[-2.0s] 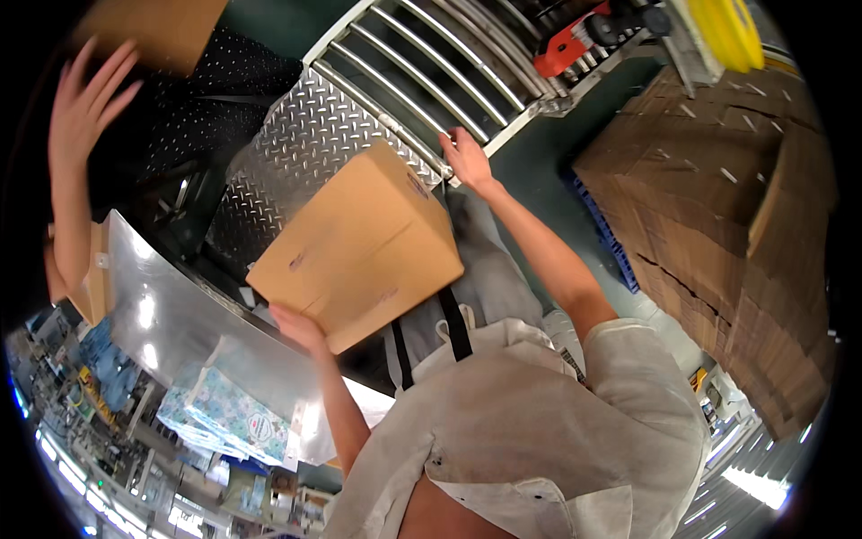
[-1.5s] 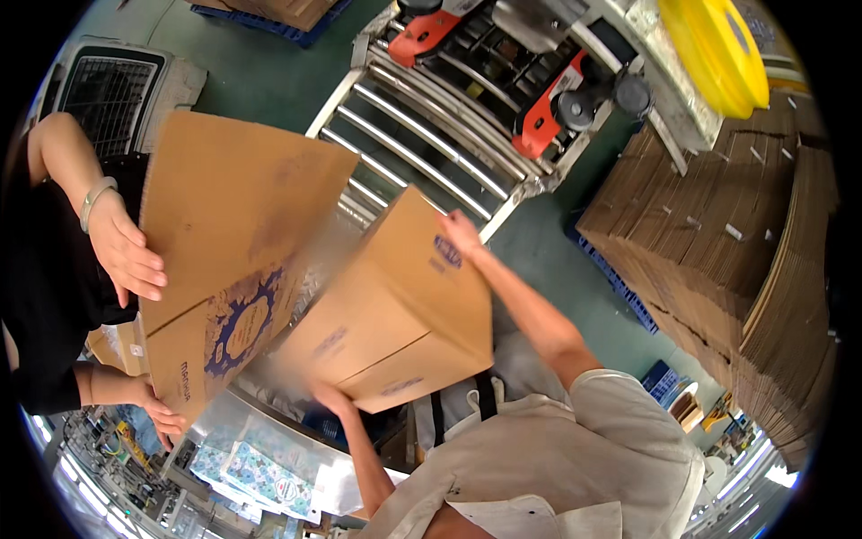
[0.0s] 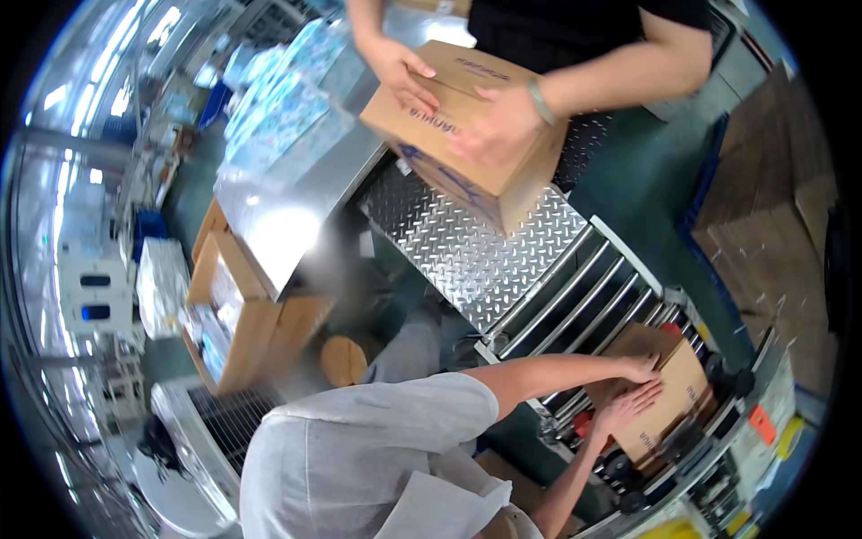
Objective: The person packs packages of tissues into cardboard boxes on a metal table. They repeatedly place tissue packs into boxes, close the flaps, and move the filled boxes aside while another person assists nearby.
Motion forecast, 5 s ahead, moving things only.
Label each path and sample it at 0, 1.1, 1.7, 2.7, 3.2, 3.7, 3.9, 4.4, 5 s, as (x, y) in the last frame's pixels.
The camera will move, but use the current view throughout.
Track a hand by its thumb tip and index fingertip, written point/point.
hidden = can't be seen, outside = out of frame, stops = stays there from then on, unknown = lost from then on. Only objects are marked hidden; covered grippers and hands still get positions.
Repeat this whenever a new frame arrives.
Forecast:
brown cardboard box with blue logo: hidden hidden hidden hidden hidden (231, 439) (280, 364) (387, 310) (386, 299)
left hand: (659, 374)/(657, 350) (246, 319)/(247, 316) (270, 284)/(278, 283) (359, 502)/(370, 515) unknown
right hand: (632, 382)/(659, 378) (379, 324)/(385, 312) (423, 408)/(443, 398) unknown

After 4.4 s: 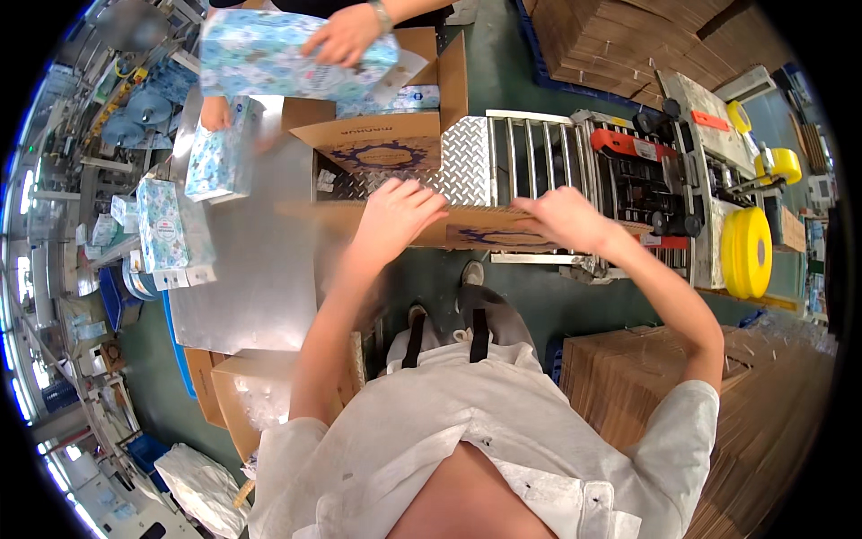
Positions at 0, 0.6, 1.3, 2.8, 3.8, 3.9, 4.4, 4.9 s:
brown cardboard box with blue logo: (465, 226) (454, 222) (442, 232) (417, 229) (413, 205) (412, 200) (412, 212) (441, 214)
left hand: (440, 216)/(432, 208) (436, 265)/(456, 233) (337, 298)/(334, 296) (368, 248)/(367, 230) (456, 194)/(443, 187) (484, 200)/(466, 190) (331, 241)/(322, 239) (372, 234)/(342, 219)
right hand: (520, 226)/(521, 211) (504, 200)/(508, 186) (573, 170)/(585, 159) (481, 244)/(477, 206) (511, 204)/(501, 207) (501, 193)/(486, 196) (507, 200)/(503, 194) (549, 193)/(550, 195)

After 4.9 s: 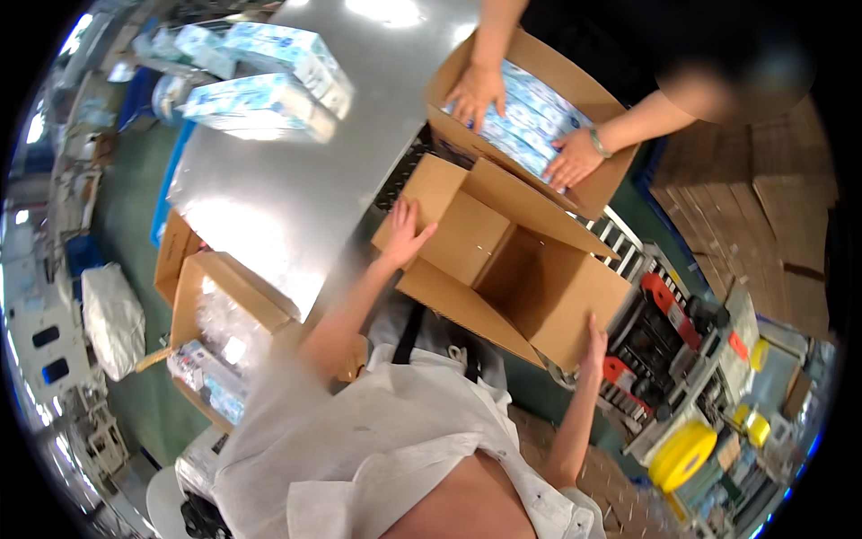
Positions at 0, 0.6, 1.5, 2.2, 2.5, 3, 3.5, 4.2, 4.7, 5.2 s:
brown cardboard box with blue logo: (501, 267) (467, 235) (502, 279) (471, 255) stops
blue floral tissue pack: (249, 102) (249, 102) (415, 171) (473, 281) (452, 273) (461, 274) (448, 267) stops
blue floral tissue pack: hidden hidden (300, 43) (300, 43) (300, 43) (300, 43) (300, 43) (290, 25) (286, 79) (358, 125)
blue floral tissue pack: hidden hidden hidden hidden (252, 60) (252, 60) (252, 60) (251, 34) (281, 70) (273, 93)
left hand: (427, 231)/(410, 196) (441, 239)/(444, 196) (422, 243)/(422, 207) (420, 237)/(420, 196) (402, 236)/(403, 192) (404, 238)/(410, 195) (402, 231)/(415, 192) (277, 66)/(250, 47) (251, 129)/(250, 91) (356, 182)/(356, 132)
right hand: (592, 314)/(589, 312) (431, 174)/(431, 143) (466, 234)/(488, 172) (484, 313)/(502, 265) (463, 304)/(479, 254) (459, 278)/(459, 248) (464, 278)/(485, 265) (289, 82)/(311, 34) (278, 145)/(256, 108) (316, 82)/(271, 64)

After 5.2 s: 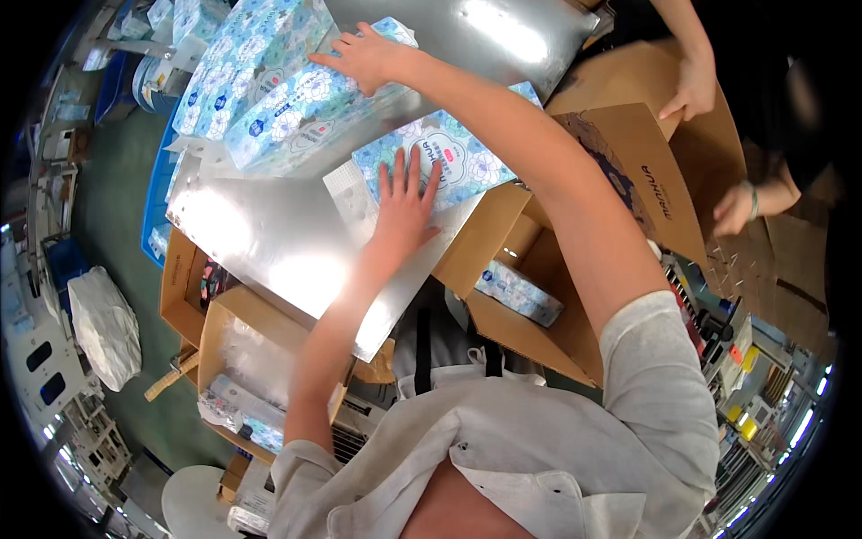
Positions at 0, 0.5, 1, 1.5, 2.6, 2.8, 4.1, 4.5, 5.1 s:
blue floral tissue pack: (444, 155) (535, 181) (551, 273) (542, 259) hidden hidden (547, 239) stops
blue floral tissue pack: (321, 98) (386, 79) (455, 68) (386, 112) (609, 363) (603, 329) (534, 265) (504, 272) (504, 272)
blue floral tissue pack: hidden hidden hidden hidden hidden hidden (255, 24) (256, 36) (277, 72)
left hand: (436, 219)/(443, 164) (384, 147)/(402, 108) (404, 104)/(405, 37) (348, 182)/(317, 114) (557, 339)/(598, 356) (555, 310)/(595, 328) (284, 64)/(244, 45) (290, 85)/(261, 51) (306, 136)/(257, 95)
right hand: (373, 85)/(314, 58) (649, 285)/(685, 215) (560, 295)/(563, 263) (532, 264)/(529, 230) (673, 337)/(637, 321) (647, 352)/(643, 327) (501, 257)/(514, 218) (482, 213)/(467, 199) (332, 80)/(329, 27)

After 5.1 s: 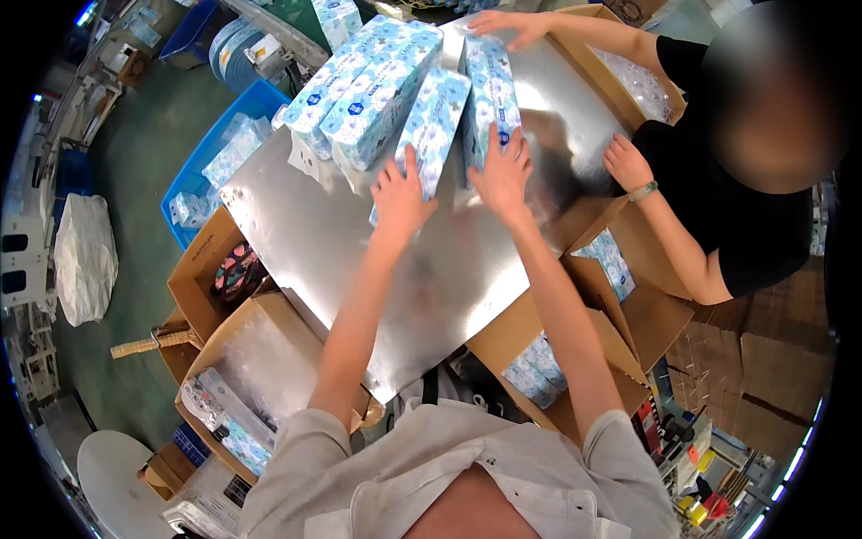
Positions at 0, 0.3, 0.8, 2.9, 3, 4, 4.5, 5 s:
blue floral tissue pack: (428, 137) (425, 237) (398, 251) (538, 401) (538, 401) (536, 385) stops
blue floral tissue pack: (492, 97) (500, 105) (500, 262) (583, 378) (583, 378) (588, 376) (564, 363) (558, 360)
left hand: (427, 205)/(403, 148) (390, 310)/(367, 249) (378, 327)/(349, 275) (511, 391)/(557, 388) (512, 391)/(559, 388) (527, 352)/(573, 332) (521, 358)/(556, 338) (290, 374)/(270, 372)
right hand: (469, 169)/(488, 124) (446, 132)/(434, 99) (472, 320)/(507, 266) (579, 414)/(600, 394) (577, 419)/(598, 404) (583, 404)/(610, 372) (550, 361)/(567, 337) (529, 354)/(535, 334)

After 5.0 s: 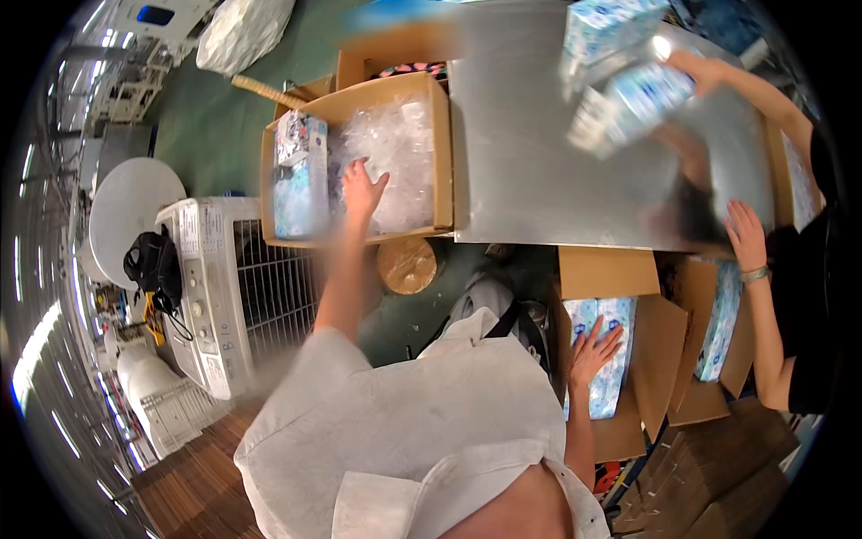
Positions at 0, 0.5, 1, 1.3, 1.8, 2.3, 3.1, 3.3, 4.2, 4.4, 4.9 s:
small clear plastic packet: hidden (340, 163) (577, 323) (616, 385) (607, 380) (611, 370) (626, 355) (613, 352) (630, 313) stops
left hand: (388, 173)/(373, 158) (348, 161)/(342, 153) (554, 334)/(586, 291) (398, 154)/(385, 138) (351, 151)/(352, 144) (607, 277)/(608, 268) (632, 306)/(634, 301) (574, 225)/(575, 216) (364, 166)/(361, 158) (360, 177)/(360, 173) (628, 296)/(636, 289)
right hand: (584, 334)/(605, 318) (614, 361)/(631, 351) (585, 324)/(590, 310) (628, 382)/(627, 376) (618, 384)/(616, 379) (616, 368)/(622, 366) (621, 358)/(627, 355) (609, 347)/(619, 342) (629, 313)/(633, 307) (629, 313)/(632, 307) (624, 319)/(633, 309)

